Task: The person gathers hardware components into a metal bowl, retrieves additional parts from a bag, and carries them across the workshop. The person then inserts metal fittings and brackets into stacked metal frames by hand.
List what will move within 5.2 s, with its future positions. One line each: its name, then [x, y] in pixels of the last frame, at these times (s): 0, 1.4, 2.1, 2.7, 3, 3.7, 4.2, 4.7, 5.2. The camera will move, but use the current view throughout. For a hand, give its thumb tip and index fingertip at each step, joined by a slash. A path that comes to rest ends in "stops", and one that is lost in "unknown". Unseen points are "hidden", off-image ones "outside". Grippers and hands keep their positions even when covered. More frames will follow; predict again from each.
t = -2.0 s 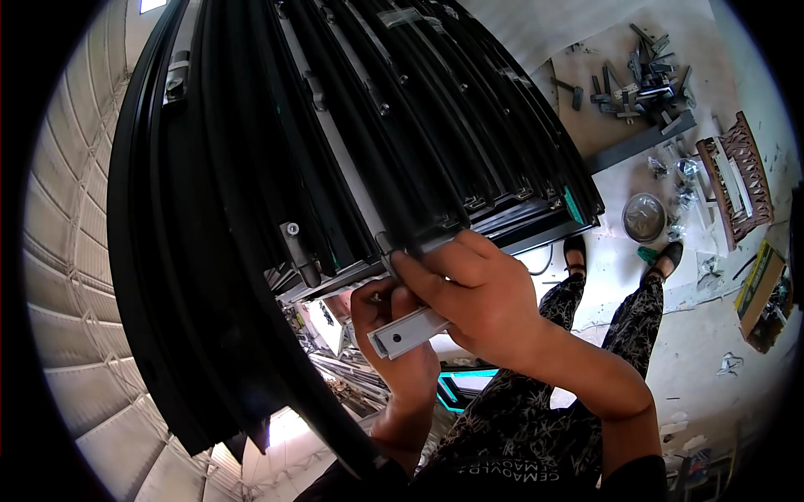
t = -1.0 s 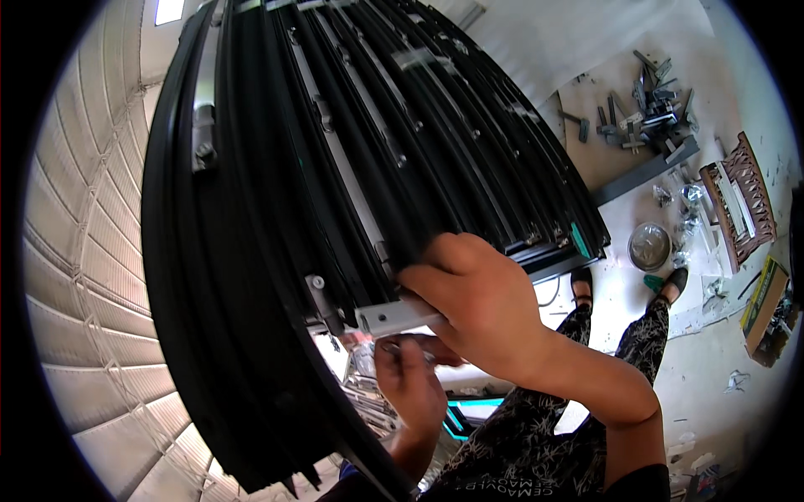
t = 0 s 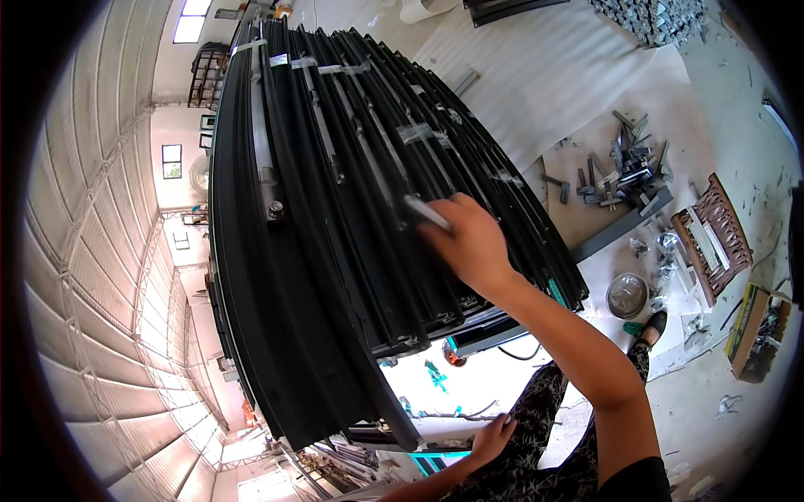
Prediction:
flat silver metal bar: [430, 213] [502, 218] [637, 415] [646, 449] [622, 482] [619, 477] [671, 309] [680, 302] [672, 302]
left hand: [515, 424]/[509, 423] [526, 434]/[518, 432] [570, 443]/[562, 438] [587, 468]/[578, 469] outside [573, 486]/[574, 487] [626, 317]/[627, 329] [635, 280]/[641, 279] [634, 281]/[637, 277]
right hand: [432, 229]/[431, 215] [498, 229]/[504, 212] [635, 429]/[644, 420] [648, 460]/[652, 456] [628, 497]/[629, 495] [631, 476]/[617, 482] [670, 315]/[674, 313] [678, 304]/[682, 302] [675, 288]/[677, 282]

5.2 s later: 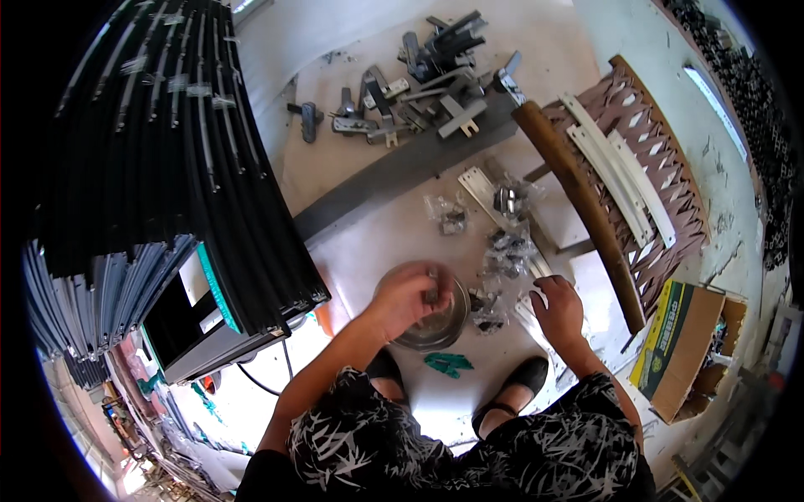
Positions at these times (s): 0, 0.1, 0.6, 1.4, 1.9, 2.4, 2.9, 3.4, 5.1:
clear plastic parts bag: [505, 266] [505, 266] [433, 310] [443, 338] [438, 336] [434, 352] [419, 319] hidden hidden
left hand: [433, 285]/[443, 276] [431, 296]/[440, 291] [426, 257]/[444, 268] [430, 297]/[432, 273] [434, 298]/[435, 290] [430, 305]/[439, 305] [405, 284]/[411, 289] [380, 316]/[385, 317] [422, 297]/[425, 292]
right hand: [535, 297]/[539, 286] [522, 277]/[524, 257] [462, 280]/[464, 269] [456, 314]/[462, 306] [451, 296]/[459, 303] [444, 313]/[447, 316] [438, 320]/[446, 312] [453, 285]/[454, 293] [561, 308]/[570, 291]

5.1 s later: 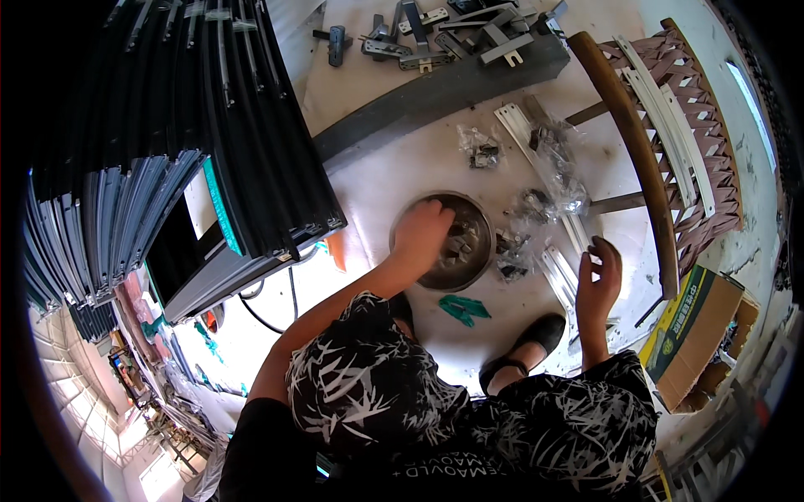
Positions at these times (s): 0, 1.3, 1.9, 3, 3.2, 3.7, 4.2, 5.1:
flat silver metal bar: [560, 279] [560, 279] [560, 279] [568, 293] [520, 339] [498, 344] [479, 378] hidden
handful of small metal fittings: [455, 241] [453, 242] [402, 247] [343, 246] hidden hidden hidden hidden
left hand: [440, 226]/[443, 220] [432, 242]/[444, 223] [412, 211]/[423, 225] [368, 244]/[366, 258] [362, 441]/[344, 427] [369, 421]/[356, 386] [445, 440]/[434, 433] unknown
right hand: [586, 255]/[597, 238] [503, 263]/[502, 253] [469, 235]/[471, 232] [560, 304]/[568, 298] [521, 355]/[526, 347] [513, 365]/[516, 363] [549, 327]/[548, 322] unknown

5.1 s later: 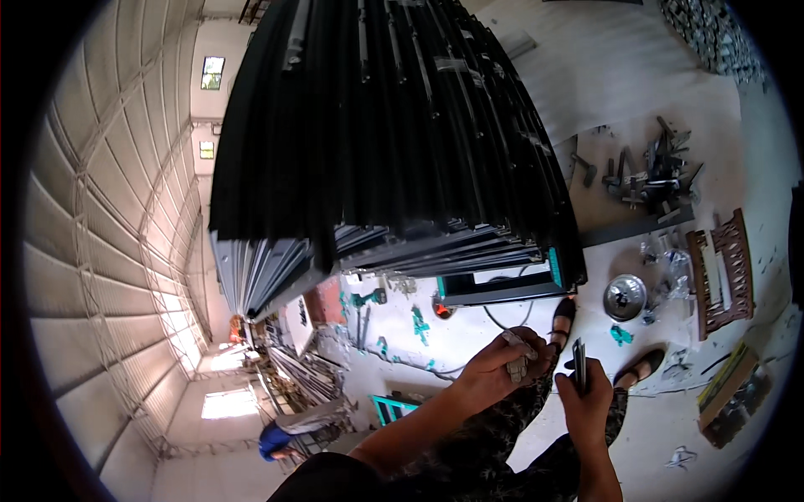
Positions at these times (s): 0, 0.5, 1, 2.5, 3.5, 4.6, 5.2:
flat silver metal bar: [579, 368] [524, 350] [504, 337] hidden [462, 318] [341, 282] [325, 263]
grooved silver metal bar: hidden hidden hidden hidden [432, 329] hidden [382, 333]
handful of small metal fittings: [518, 356] [498, 343] [484, 330] hidden [391, 320] hidden hidden
black metal window frame: [314, 138] [314, 138] [314, 138] [406, 209] [355, 187] [295, 168] [295, 168]
left hand: [523, 346]/[535, 338] [496, 328]/[514, 324] [483, 333]/[497, 324] [396, 285]/[420, 281] [395, 280]/[415, 279] [350, 298]/[382, 304] [380, 294]/[404, 297]
right hand: [564, 379]/[574, 369] [516, 361]/[532, 341] [500, 354]/[515, 329] [442, 364]/[460, 327] [480, 358]/[482, 350] [357, 293]/[335, 325] [321, 303]/[309, 320]

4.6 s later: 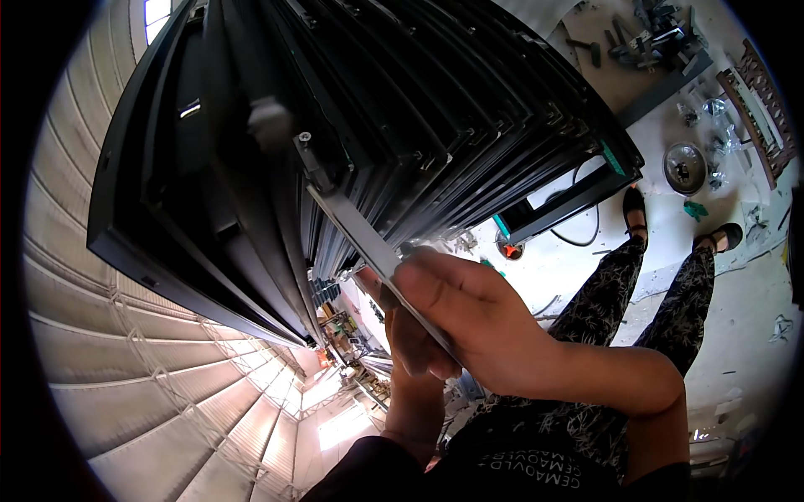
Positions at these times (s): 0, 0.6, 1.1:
flat silver metal bar: [374, 255] [346, 246] [332, 245]
left hand: [409, 277]/[449, 267] [442, 256]/[471, 248] [450, 249]/[473, 240]
right hand: [408, 263]/[399, 321] [368, 300]/[364, 327] [354, 295]/[347, 306]

